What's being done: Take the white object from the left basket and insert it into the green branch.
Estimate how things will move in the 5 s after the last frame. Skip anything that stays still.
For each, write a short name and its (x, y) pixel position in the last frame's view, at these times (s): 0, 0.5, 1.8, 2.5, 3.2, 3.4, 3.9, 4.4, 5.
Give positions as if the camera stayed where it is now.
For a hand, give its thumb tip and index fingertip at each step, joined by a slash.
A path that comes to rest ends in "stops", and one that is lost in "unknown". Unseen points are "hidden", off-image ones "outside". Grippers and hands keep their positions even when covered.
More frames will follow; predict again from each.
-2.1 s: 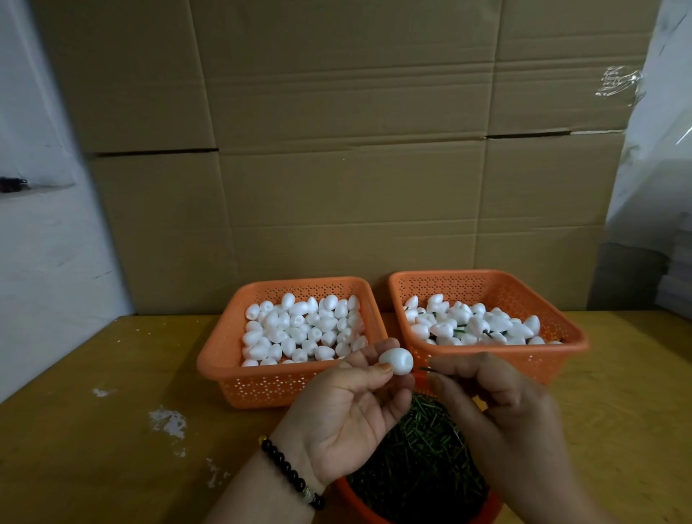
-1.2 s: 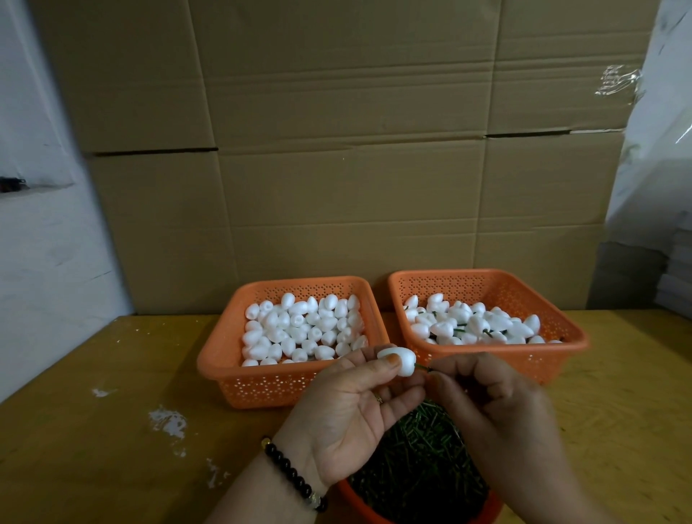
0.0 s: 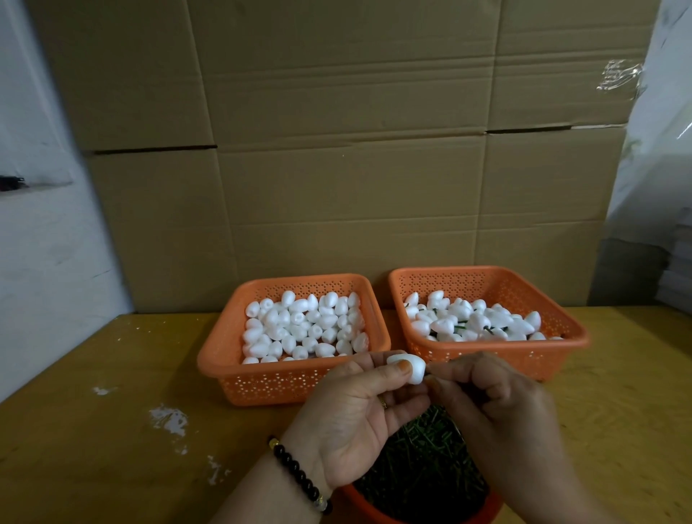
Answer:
white foam bud: (408, 367) (408, 370) (408, 368) (404, 363) (407, 361) (401, 355) (425, 363) (466, 317) hidden
short green stem: (428, 374) (428, 375) (430, 372) (428, 367) (411, 344) (408, 332) (433, 345) hidden hidden
left hand: (415, 374)/(417, 356) (416, 376)/(421, 360) (415, 377)/(419, 357) (409, 374)/(413, 353) (413, 384)/(423, 356) (404, 366)/(420, 355) (416, 365)/(435, 364) (423, 379)/(427, 371) (396, 359)/(397, 343)
right hand: (424, 385)/(424, 375) (431, 390)/(425, 376) (432, 383)/(428, 376) (424, 391)/(429, 354) (417, 394)/(425, 346) (413, 394)/(425, 349) (423, 384)/(418, 362) (465, 314)/(465, 308) (417, 398)/(411, 382)

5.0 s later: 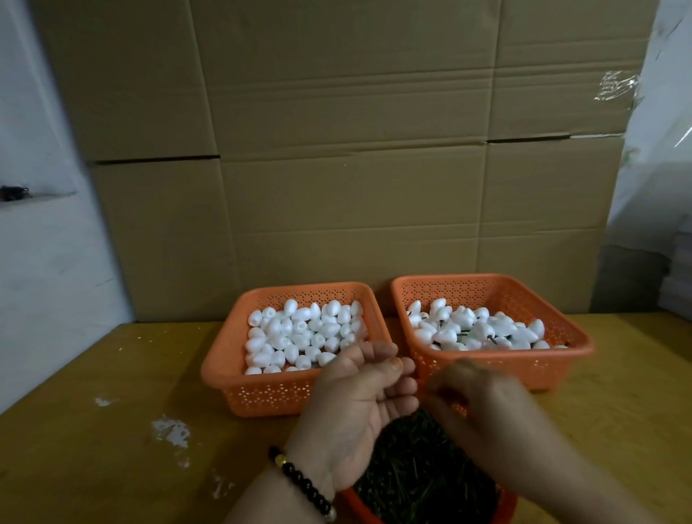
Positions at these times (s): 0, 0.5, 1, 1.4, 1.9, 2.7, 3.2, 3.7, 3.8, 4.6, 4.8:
white foam bud: hidden hidden hidden hidden (311, 337) (383, 357) (383, 348) (389, 358) (391, 358) (403, 363) (401, 357)
left hand: (402, 370)/(403, 353) (335, 325)/(339, 316) (319, 362)/(326, 351) (315, 369)/(316, 368) (309, 348)/(325, 336) (383, 362)/(400, 340) (380, 339)/(408, 340) (397, 352)/(399, 344) (407, 367)/(398, 347) (417, 374)/(412, 347) (402, 358)/(409, 338)
right hand: (423, 408)/(417, 393) (400, 501)/(388, 417) (397, 479)/(384, 437) (393, 461)/(391, 435) (393, 455)/(387, 432) (399, 437)/(386, 420) (402, 433)/(390, 415) (434, 403)/(413, 368) (437, 402)/(415, 365) (441, 386)/(431, 359) (446, 379)/(435, 355)

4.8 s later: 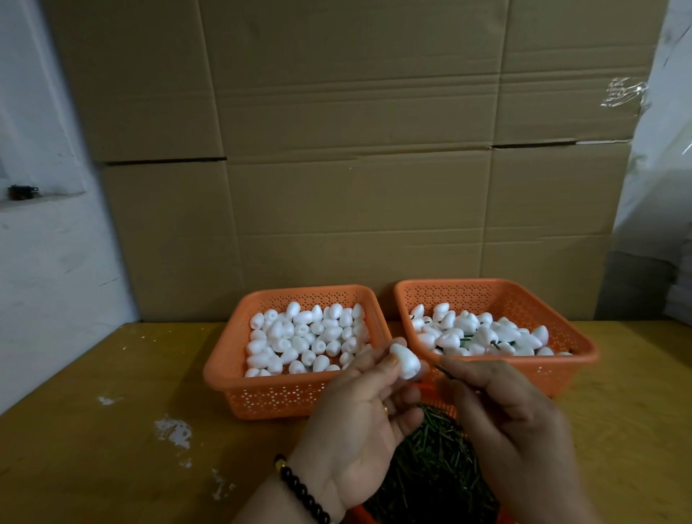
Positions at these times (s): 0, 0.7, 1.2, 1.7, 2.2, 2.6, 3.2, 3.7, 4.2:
white foam bud: (404, 361) (410, 373) (418, 378) (421, 382) (423, 383) (419, 379) (429, 384) (457, 360) hidden
short green stem: (443, 372) (434, 381) (438, 384) (439, 388) (440, 389) (440, 384) (441, 384) (477, 364) hidden
left hand: (405, 362)/(412, 342) (420, 377)/(429, 371) (431, 384)/(435, 373) (433, 389)/(438, 373) (439, 391)/(447, 380) (429, 385)/(442, 381) (433, 378)/(460, 388) (409, 376)/(416, 378) (403, 379)/(399, 362)
right hand: (449, 384)/(438, 360) (443, 396)/(444, 382) (442, 397)/(442, 385) (443, 399)/(438, 388) (444, 399)/(440, 391) (430, 401)/(443, 363) (426, 411)/(431, 363) (452, 375)/(459, 359) (484, 332)/(487, 313)

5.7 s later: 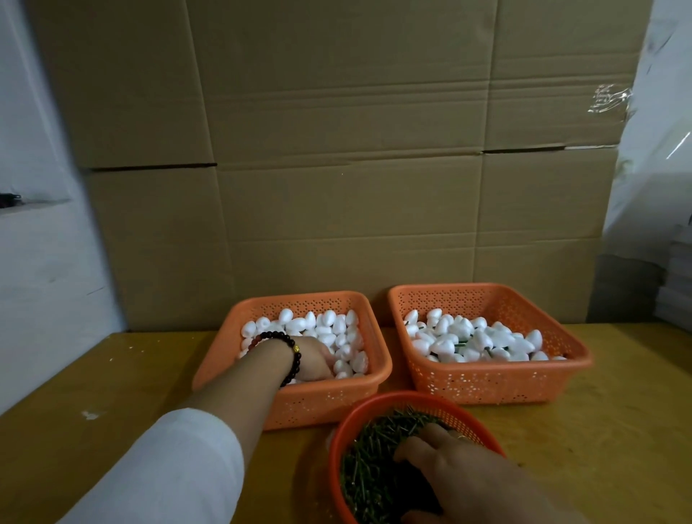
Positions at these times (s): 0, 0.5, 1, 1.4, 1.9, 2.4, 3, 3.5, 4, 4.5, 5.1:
white foam bud: hidden hidden hidden (317, 361) (323, 315) (365, 369) (381, 381) (387, 390) (394, 391) (387, 377) (371, 376)
left hand: (339, 375)/(336, 372) (326, 376)/(321, 375) (313, 372)/(309, 372) (315, 364)/(311, 362) (336, 325)/(336, 308) (371, 377)/(381, 366) (388, 403)/(399, 373) (393, 412)/(400, 379) (399, 408)/(400, 380) (384, 371)/(401, 374) (383, 392)/(383, 360)
right hand: (392, 506)/(379, 441) (394, 494)/(375, 445) (388, 452)/(383, 430) (390, 443)/(380, 420) (411, 429)/(386, 415) (420, 401)/(412, 378) (433, 401)/(430, 404) (445, 383)/(424, 371) (441, 391)/(427, 373) (439, 394)/(436, 380) (436, 399)/(431, 382)

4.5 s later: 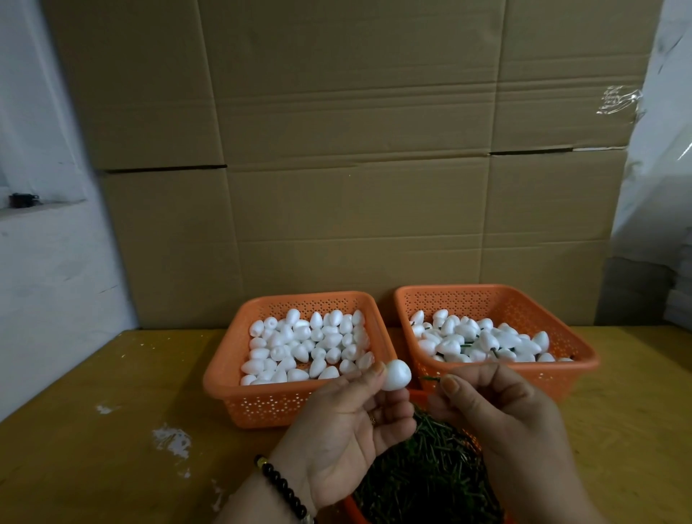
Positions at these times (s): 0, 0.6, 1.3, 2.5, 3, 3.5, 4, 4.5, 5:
white foam bud: (394, 375) (378, 374) (389, 374) (405, 384) stops
short green stem: (431, 378) (433, 382) (422, 382) (425, 393) stops
left hand: (391, 369)/(407, 372) (390, 390)/(390, 359) (397, 380)/(409, 369) (417, 399)/(419, 376) (417, 402)/(422, 378) (418, 402)/(422, 379) (419, 405)/(426, 381) (417, 402)/(424, 380) (417, 399)/(426, 382)
right hand: (445, 392)/(442, 379) (442, 397)/(437, 380) (438, 402)/(432, 382) (426, 410)/(434, 408) (427, 413)/(432, 412) (425, 415)/(431, 413) (427, 414)/(432, 413) (426, 414)/(433, 414) (424, 415)/(432, 389)

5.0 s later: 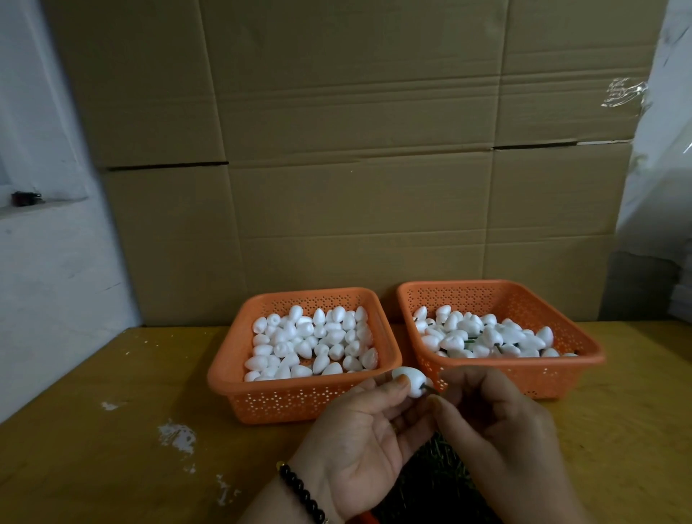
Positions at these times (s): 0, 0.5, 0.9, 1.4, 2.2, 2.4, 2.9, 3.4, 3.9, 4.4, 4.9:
white foam bud: (410, 381) (410, 379) (407, 375) (422, 387) (447, 382) (448, 380) (456, 369) hidden hidden hidden hidden
short green stem: (430, 389) (419, 387) (421, 373) (438, 383) (456, 377) (456, 374) (446, 349) hidden hidden hidden hidden
left hand: (421, 394)/(430, 377) (412, 390)/(431, 372) (412, 383)/(435, 387) (431, 390)/(448, 396) (421, 390)/(426, 382) (422, 392)/(424, 382) (421, 389)/(423, 384) (422, 390)/(422, 381) (423, 392)/(423, 381) (425, 392)/(423, 381) (349, 318)/(351, 308)
right hand: (429, 410)/(437, 384) (424, 415)/(432, 379) (424, 415)/(432, 377) (417, 424)/(441, 349) (431, 407)/(439, 366) (432, 403)/(439, 369) (450, 379)/(445, 332) (484, 335)/(483, 319) (488, 337)/(478, 320) (398, 500)/(388, 399) (388, 476)/(384, 428)

